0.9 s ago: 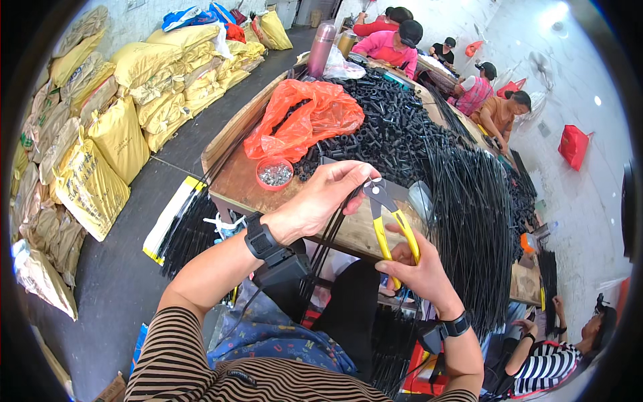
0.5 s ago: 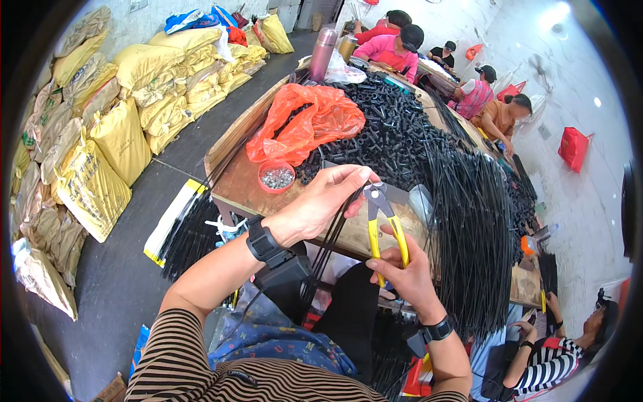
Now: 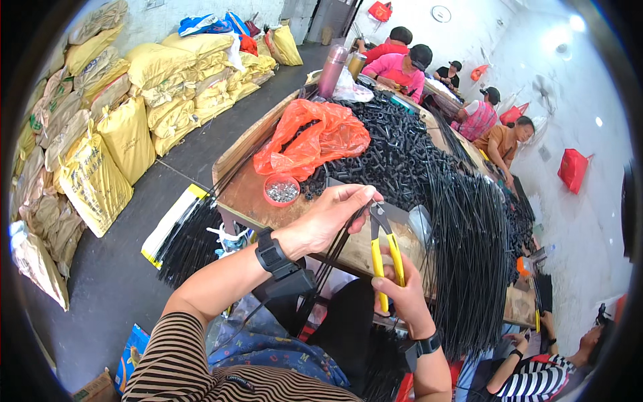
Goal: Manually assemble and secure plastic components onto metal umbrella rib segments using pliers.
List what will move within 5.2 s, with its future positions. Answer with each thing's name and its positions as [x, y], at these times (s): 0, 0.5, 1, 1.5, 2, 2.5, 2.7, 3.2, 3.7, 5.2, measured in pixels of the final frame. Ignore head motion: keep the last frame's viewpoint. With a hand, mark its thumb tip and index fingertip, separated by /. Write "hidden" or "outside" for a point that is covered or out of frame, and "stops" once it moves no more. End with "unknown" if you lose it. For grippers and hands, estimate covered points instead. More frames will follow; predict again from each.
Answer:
yellow-handled pliers: [384, 243] [393, 238] [390, 234] [392, 242] [398, 247] [389, 250] [379, 245] [303, 182] [290, 177] [346, 174]
bundle of black umbrella ribs: [328, 263] [328, 260] [328, 263] [330, 265] [330, 268] [328, 268] [321, 265] [254, 246] [243, 240] [302, 251]
left hand: [370, 191]/[382, 203] [366, 187]/[379, 198] [369, 190]/[380, 201] [372, 190]/[385, 206] [374, 194]/[390, 213] [372, 194]/[389, 212] [357, 187]/[376, 203] [241, 174]/[263, 180] [235, 176]/[256, 182] [316, 175]/[327, 176]
right hand: [373, 283]/[381, 247] [396, 262]/[408, 232] [384, 270]/[404, 234] [410, 254]/[385, 252] [431, 246]/[387, 252] [415, 255]/[368, 264] [400, 253]/[359, 260] [304, 200]/[312, 189] [293, 192]/[299, 179] [338, 183]/[345, 175]

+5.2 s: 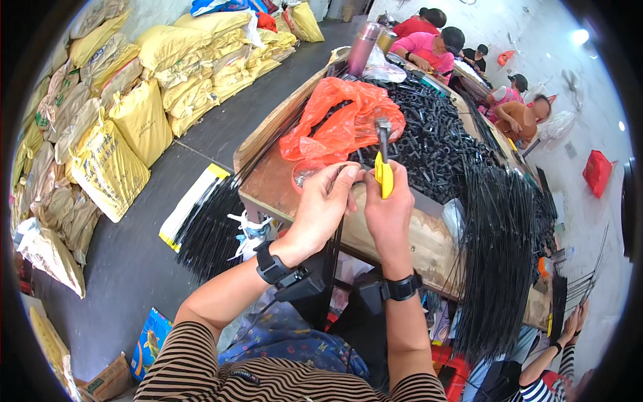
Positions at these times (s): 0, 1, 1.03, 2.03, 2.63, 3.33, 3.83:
yellow-handled pliers: [383, 166] [425, 178] [425, 178] [431, 181] [419, 229] [423, 228] [418, 229]
bundle of black umbrella ribs: [333, 251] [350, 258] [350, 258] [350, 260] stops
left hand: [352, 168]/[362, 168] [376, 173]/[395, 180] [376, 174]/[395, 181] [383, 176]/[400, 181] [381, 169]/[400, 188] [387, 181]/[394, 199] [377, 172]/[393, 194]
right hand: [374, 176]/[382, 167] [392, 187]/[395, 176] [392, 188]/[394, 177] [396, 189]/[402, 178] [426, 228]/[415, 241] [419, 234]/[407, 229] [419, 231]/[413, 244]

